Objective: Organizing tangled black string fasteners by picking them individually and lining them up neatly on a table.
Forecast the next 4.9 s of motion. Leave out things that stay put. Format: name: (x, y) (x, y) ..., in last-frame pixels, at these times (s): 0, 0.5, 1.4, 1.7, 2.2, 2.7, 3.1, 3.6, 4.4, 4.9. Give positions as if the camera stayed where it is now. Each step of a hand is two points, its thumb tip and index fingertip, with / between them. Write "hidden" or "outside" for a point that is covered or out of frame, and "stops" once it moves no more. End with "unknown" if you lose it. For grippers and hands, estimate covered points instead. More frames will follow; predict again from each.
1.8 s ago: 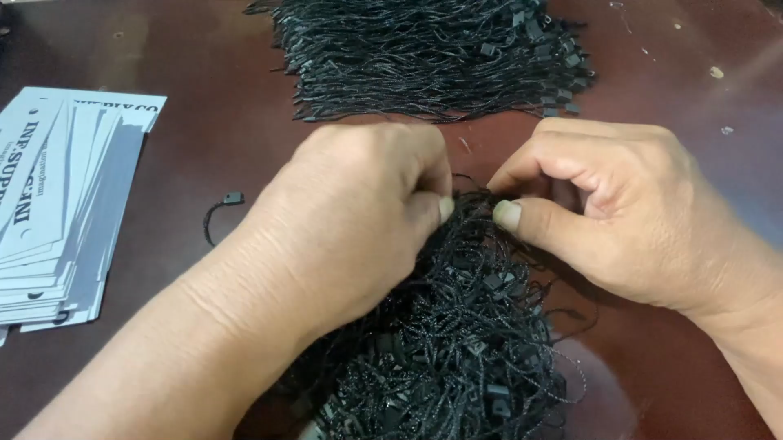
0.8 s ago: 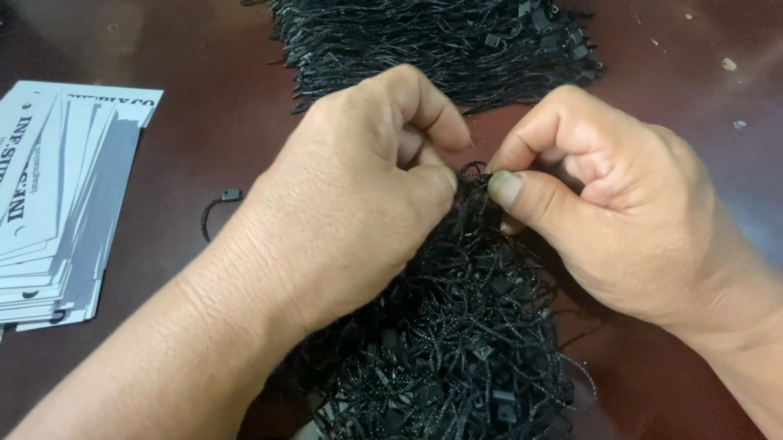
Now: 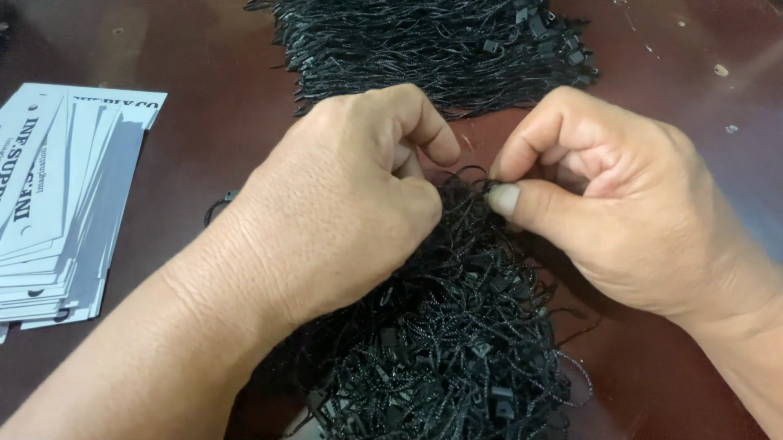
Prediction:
black string fastener: (212, 211) (212, 211) (212, 211) (212, 211) (232, 224) (250, 234) (240, 238) (289, 247) (498, 192) (529, 137)
left hand: (404, 192)/(442, 180) (418, 163)/(429, 178) (279, 173)/(283, 198) (198, 164)/(226, 170) (268, 213)/(264, 200) (237, 197)/(241, 203) (221, 201)/(229, 215) (283, 170)/(276, 198) (518, 159)/(475, 153) (500, 180)/(482, 212)
right hand: (491, 197)/(508, 184) (503, 187)/(495, 171) (509, 175)/(505, 178) (512, 162)/(497, 134) (504, 170)/(490, 152) (503, 173)/(489, 161) (502, 173)/(486, 163) (498, 172)/(486, 158) (479, 193)/(496, 172) (577, 81)/(585, 78)

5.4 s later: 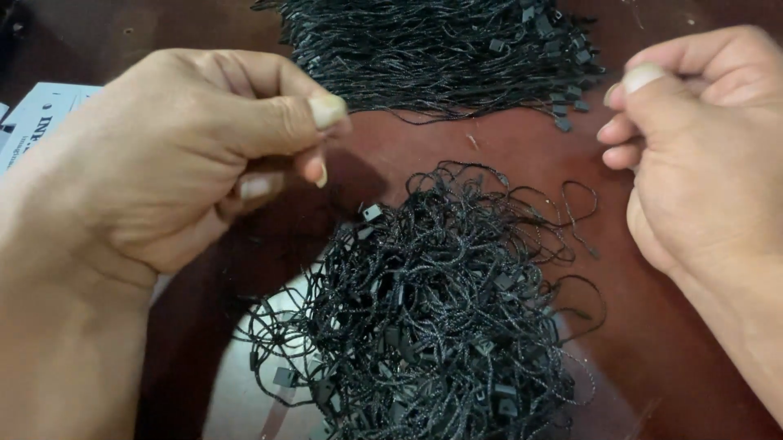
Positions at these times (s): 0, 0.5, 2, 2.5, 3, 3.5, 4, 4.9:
black string fastener: (477, 108) (422, 106) (432, 111) (428, 117) (428, 117) hidden hidden hidden
black string fastener: (372, 215) (372, 215) (372, 215) (379, 217) (385, 218) (454, 167) (475, 161) (502, 116)
left hand: (343, 114)/(324, 138) (297, 105)/(290, 136) (301, 101)/(298, 116) (368, 161)/(374, 169) (364, 221)/(369, 212) (439, 137)/(403, 176) (457, 154)/(444, 190) (465, 157)/(448, 147)
right hand: (648, 77)/(647, 58) (571, 96)/(553, 102) (564, 100)/(567, 103) (523, 139)/(520, 146) (536, 130)/(535, 139) (457, 161)/(470, 136) (465, 161)/(482, 152) (565, 71)/(590, 58)

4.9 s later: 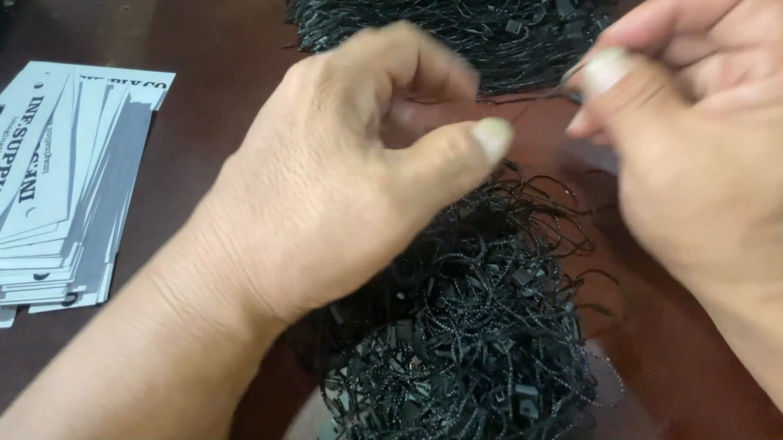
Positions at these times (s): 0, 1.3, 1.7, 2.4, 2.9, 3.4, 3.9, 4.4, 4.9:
black string fastener: (520, 100) (530, 109) (495, 107) (541, 47) (437, 152) (449, 117) (448, 101) stops
left hand: (492, 137)/(471, 128) (448, 172)/(431, 202) (365, 148)/(383, 156) (354, 88)/(342, 106) (309, 130)/(314, 152) (313, 120)/(327, 122) (317, 100)/(317, 107) (296, 72)/(310, 76) (426, 208)/(421, 193)
right hand: (593, 50)/(621, 36) (650, 39)/(662, 24) (634, 35)/(642, 24) (707, 27)/(718, 11) (577, 131)/(558, 127) (597, 104)/(581, 115) (580, 86)/(591, 98) (590, 87)/(592, 88) (561, 116)/(561, 123)

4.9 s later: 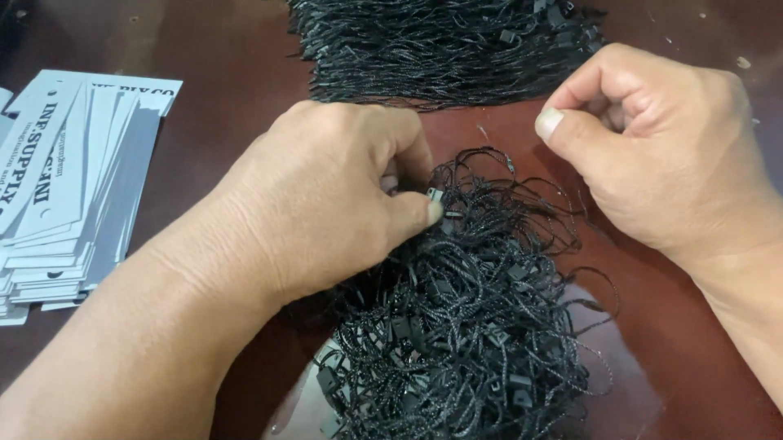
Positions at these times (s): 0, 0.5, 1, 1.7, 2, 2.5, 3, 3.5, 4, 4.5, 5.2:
black string fastener: (438, 199) (441, 188) (441, 186) (452, 182) (473, 171) (483, 164) (510, 147) (502, 151) (515, 131) (538, 92) (507, 157)
left hand: (425, 208)/(420, 193) (418, 181)/(425, 176) (426, 182)/(417, 187) (433, 176)/(425, 183) (452, 170)/(443, 166) (474, 153)/(476, 145) (423, 173)/(465, 168) (467, 160)/(456, 79) (479, 151)/(482, 176) (489, 191)/(487, 206) (508, 154)/(494, 97)
right hand: (552, 120)/(553, 126) (549, 120)/(553, 130) (549, 119)/(555, 131) (547, 126)/(544, 116) (530, 129)/(533, 116) (462, 170)/(482, 138) (536, 88)/(551, 100) (511, 123)/(508, 124) (551, 77)/(557, 77) (625, 42)/(610, 45) (584, 67)/(581, 60)

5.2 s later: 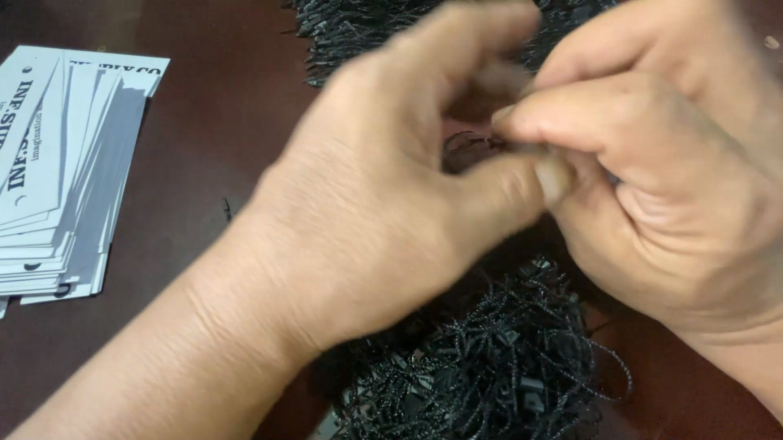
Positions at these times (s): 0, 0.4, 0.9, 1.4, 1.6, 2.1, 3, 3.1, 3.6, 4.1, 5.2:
black string fastener: (520, 141) (543, 83) (536, 39) (513, 129) (500, 129) (523, 68) (452, 117) (451, 119) (456, 84) (479, 81) (479, 81)
tangled bunch of black string fasteners: (471, 348) (471, 348) (471, 348) (471, 348) (471, 348) (471, 348) (471, 348) (471, 348) (471, 348) (471, 348) (456, 299)
left hand: (526, 137)/(510, 71) (520, 116)/(504, 147) (470, 100)/(459, 129) (545, 140)/(535, 163) (528, 143)/(505, 171) (423, 93)/(433, 131) (292, 109)/(300, 129) (300, 117)/(305, 133) (308, 77)/(306, 87) (298, 49)/(304, 72) (412, 193)/(422, 183)
right hand: (608, 40)/(605, 32) (596, 36)/(594, 33) (612, 50)/(603, 51) (577, 53)/(577, 52) (577, 41)/(581, 42) (631, 26)/(626, 18) (615, 92)/(601, 105) (601, 97)/(598, 104) (590, 78)/(604, 91) (608, 52)/(621, 72) (625, 44)/(631, 59)

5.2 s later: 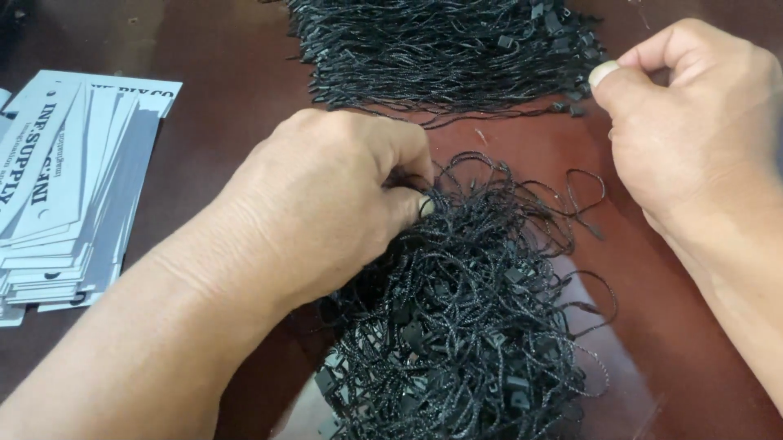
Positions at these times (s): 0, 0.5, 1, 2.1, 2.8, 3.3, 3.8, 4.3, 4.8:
tangled bunch of black string fasteners: (450, 303) (470, 291) (456, 304) (455, 299) (453, 318) (460, 294) (468, 265) stops
left hand: (409, 206)/(418, 197) (480, 143)/(466, 177) (460, 150)/(442, 185) (463, 148)/(459, 159) (457, 177)/(460, 182) (465, 162)/(458, 177) (472, 166)/(451, 183) (462, 162)/(453, 178) (462, 164)/(453, 178)
right hand: (602, 71)/(608, 84) (626, 58)/(631, 71) (624, 50)/(632, 63) (472, 181)/(483, 174) (461, 197)/(473, 184) (478, 174)/(487, 186) (500, 150)/(498, 163) (482, 189)/(486, 170) (480, 171)/(498, 187)

